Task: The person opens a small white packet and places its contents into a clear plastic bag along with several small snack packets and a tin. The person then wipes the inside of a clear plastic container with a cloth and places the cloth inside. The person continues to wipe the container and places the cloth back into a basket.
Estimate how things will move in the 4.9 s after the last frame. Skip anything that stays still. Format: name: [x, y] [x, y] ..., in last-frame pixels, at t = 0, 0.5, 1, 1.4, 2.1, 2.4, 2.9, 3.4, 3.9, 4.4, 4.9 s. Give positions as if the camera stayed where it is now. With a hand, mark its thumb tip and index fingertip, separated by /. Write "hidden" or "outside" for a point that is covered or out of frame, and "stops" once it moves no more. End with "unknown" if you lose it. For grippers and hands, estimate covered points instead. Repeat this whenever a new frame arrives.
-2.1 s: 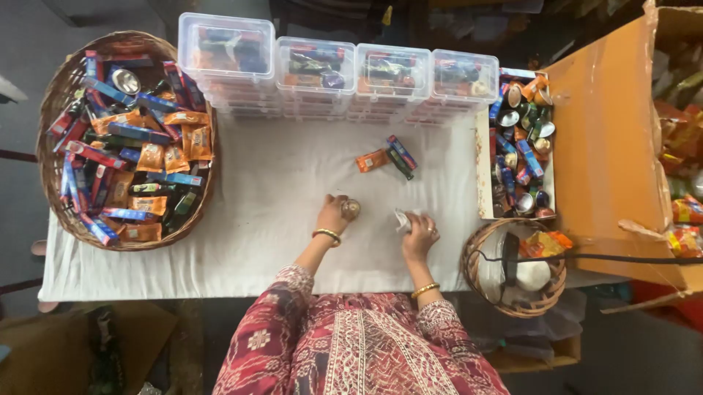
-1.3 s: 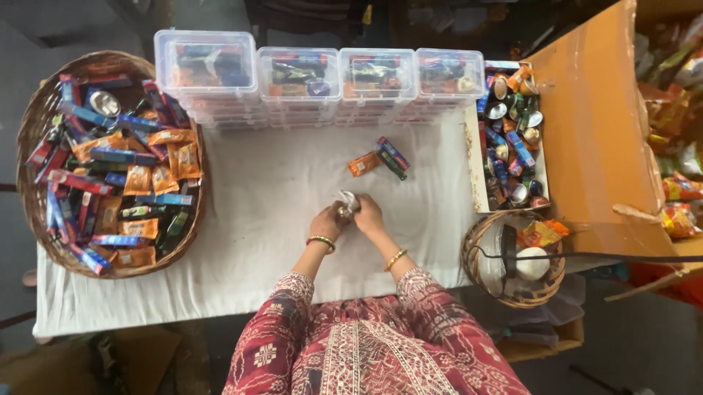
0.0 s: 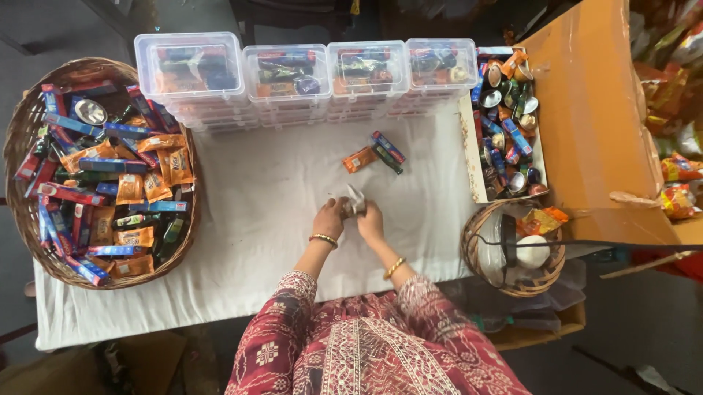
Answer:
small round gold tin: [345, 206] [343, 208] [342, 208] [347, 207] [346, 201] [348, 207] hidden hidden hidden hidden [359, 211]
small white cloth: [356, 200] [351, 197] [346, 196] [354, 194] [357, 196] [360, 203] [350, 214] [368, 202] [368, 207] [376, 207] [369, 205]
left hand: [340, 215]/[346, 199] [348, 214]/[343, 199] [346, 214]/[342, 202] [352, 212]/[343, 200] [350, 205]/[339, 197] [350, 206]/[349, 195] [337, 200]/[350, 191] [356, 210]/[356, 188] [359, 213]/[359, 186] [367, 215]/[368, 187] [353, 213]/[354, 193]
right hand: [358, 210]/[358, 202] [359, 206]/[353, 194] [356, 203]/[352, 191] [358, 204]/[358, 196] [362, 204]/[359, 194] [365, 217]/[361, 208] [357, 229]/[347, 216] [365, 212]/[360, 202] stops

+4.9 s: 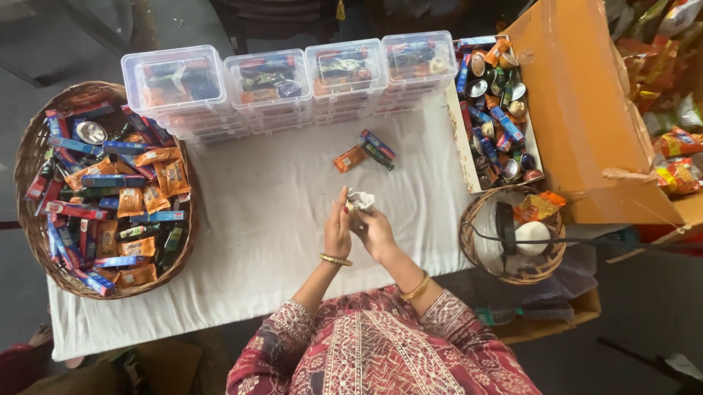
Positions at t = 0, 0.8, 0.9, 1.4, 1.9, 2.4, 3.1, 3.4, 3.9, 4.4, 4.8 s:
small white cloth: [361, 201] [367, 203] [355, 214] [364, 211] [357, 214] [359, 212] [366, 208] [367, 203] [365, 202] [361, 213] [358, 213]
left hand: [345, 209]/[345, 189] [357, 215]/[356, 200] [353, 216]/[352, 201] [360, 223]/[355, 204] [355, 220]/[351, 203] [353, 218]/[353, 205] [359, 220]/[350, 209] [355, 222]/[350, 210] [360, 222]/[351, 206] [351, 217]/[350, 210] [351, 218]/[349, 211]
right hand: [359, 211]/[353, 201] [365, 216]/[360, 207] [362, 221]/[358, 201] [366, 216]/[365, 200] stops

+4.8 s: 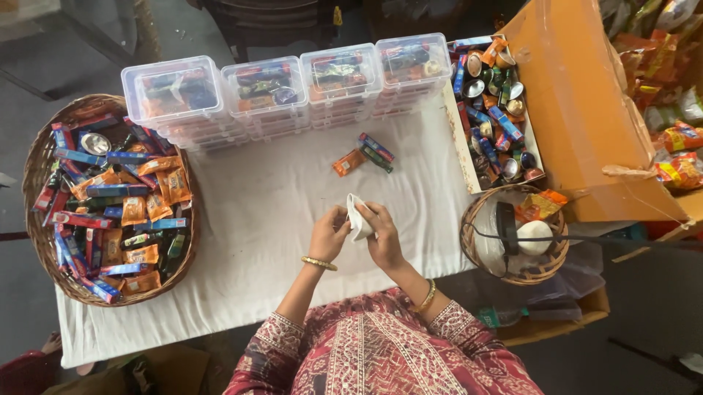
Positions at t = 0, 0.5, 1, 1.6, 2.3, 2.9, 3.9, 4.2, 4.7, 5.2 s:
small white cloth: [358, 217] [369, 207] [369, 205] [355, 218] [356, 217] [372, 202] [360, 218] [368, 210] [359, 219] [377, 201]
left hand: [351, 222]/[350, 215] [356, 223]/[353, 210] [357, 220]/[350, 211] [348, 219]/[347, 205] [350, 217]/[351, 214] [353, 218]/[354, 205] [352, 215]/[353, 209] [355, 218]/[353, 210] [351, 217]/[350, 212] [357, 220]/[355, 200]

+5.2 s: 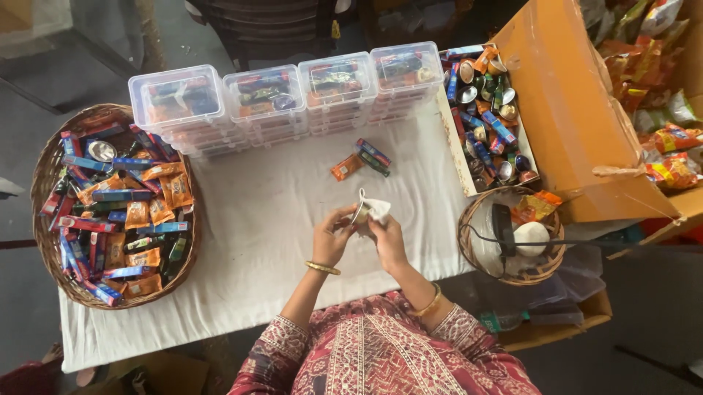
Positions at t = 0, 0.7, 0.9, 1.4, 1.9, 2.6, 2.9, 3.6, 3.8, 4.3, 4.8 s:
small round gold tin: [360, 214] [355, 215] [353, 216] [350, 216] [346, 228] [341, 243] [328, 229] [367, 175] stops
small white cloth: [376, 208] [367, 219] [366, 218] [364, 207] [346, 236] [348, 260] [390, 218] [404, 206] stops
left hand: [356, 226]/[354, 207] [356, 227]/[357, 215] [356, 224]/[355, 217] [335, 214]/[348, 207] [328, 214]/[340, 221] [322, 222]/[338, 232] [319, 218]/[330, 215] [377, 211]/[373, 187] [376, 228]/[373, 205] [422, 227]/[426, 208] [509, 242]/[521, 236]
right hand: [370, 219]/[367, 209] [373, 228]/[368, 202] [369, 230]/[364, 208] [366, 222]/[363, 203] [357, 246]/[344, 231] [354, 271]/[349, 259] [393, 246]/[384, 219] [476, 283]/[472, 276] [517, 265]/[517, 259] [520, 250]/[522, 248] [521, 247]/[520, 243]

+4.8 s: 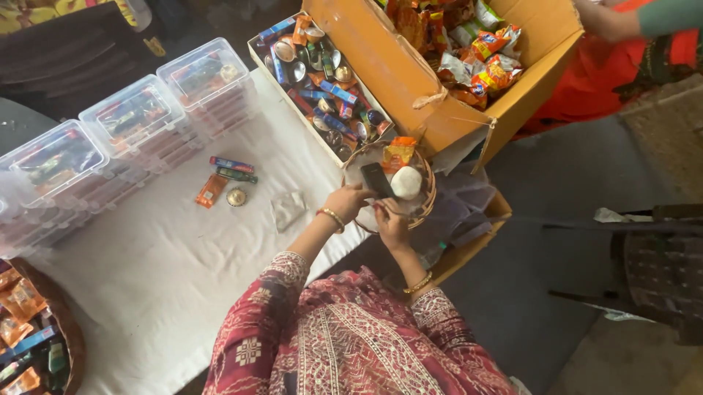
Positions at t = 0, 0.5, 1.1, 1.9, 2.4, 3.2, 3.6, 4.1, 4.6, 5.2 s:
small clear plastic bag: hidden hidden hidden hidden hidden [223, 271] [204, 273] [201, 269] [179, 263] [206, 257]
black power bank with cable: [377, 181] [380, 184] [377, 180] [369, 174] [364, 180] [340, 203] stops
left hand: [367, 205]/[376, 195] [361, 201]/[360, 195] [323, 206]/[328, 188] [353, 214]/[365, 196] [355, 207]/[363, 197] [214, 278]/[212, 277] [194, 278]/[195, 279] [193, 273]/[192, 273] [172, 266]/[176, 263] [193, 264]/[195, 261]
right hand: [376, 206]/[375, 203] [367, 218]/[375, 194] [370, 205]/[365, 197] [367, 191]/[377, 160] [362, 193]/[370, 173] [306, 248]/[307, 241] [301, 226]/[300, 214] [204, 277]/[198, 254] [183, 283]/[170, 250] [219, 248]/[213, 233]

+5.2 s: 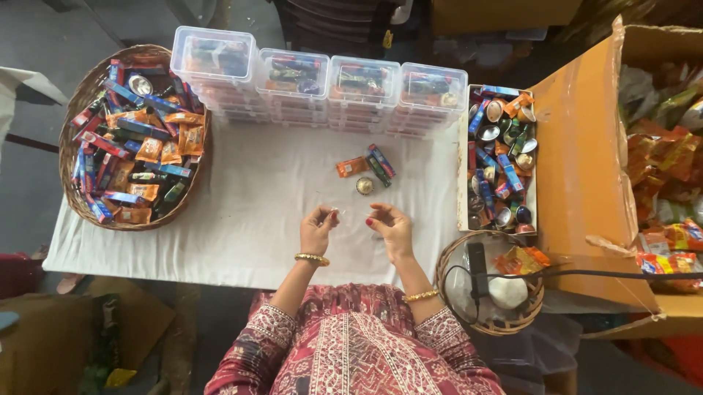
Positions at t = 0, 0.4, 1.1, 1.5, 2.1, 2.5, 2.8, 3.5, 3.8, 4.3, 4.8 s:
small clear plastic bag: [345, 216] [360, 213] [356, 213] [347, 225] [334, 214] [340, 227] [343, 215] [336, 208] [333, 212] [333, 214] [336, 208]
left hand: [334, 213]/[336, 212] [335, 209]/[339, 210] [330, 210]/[333, 202] [343, 226]/[341, 224] [324, 210]/[324, 211] [317, 212]/[322, 209] [317, 215]/[323, 214] [319, 220]/[316, 218] [321, 217]/[321, 217] [316, 211]/[312, 201] [317, 199]/[318, 198]
right hand: [368, 220]/[372, 206] [382, 211]/[390, 201] [370, 214]/[370, 213] [346, 230]/[352, 228] [352, 229]/[357, 224] [357, 234]/[356, 223] [362, 228]/[363, 219] [358, 225]/[361, 209] stops

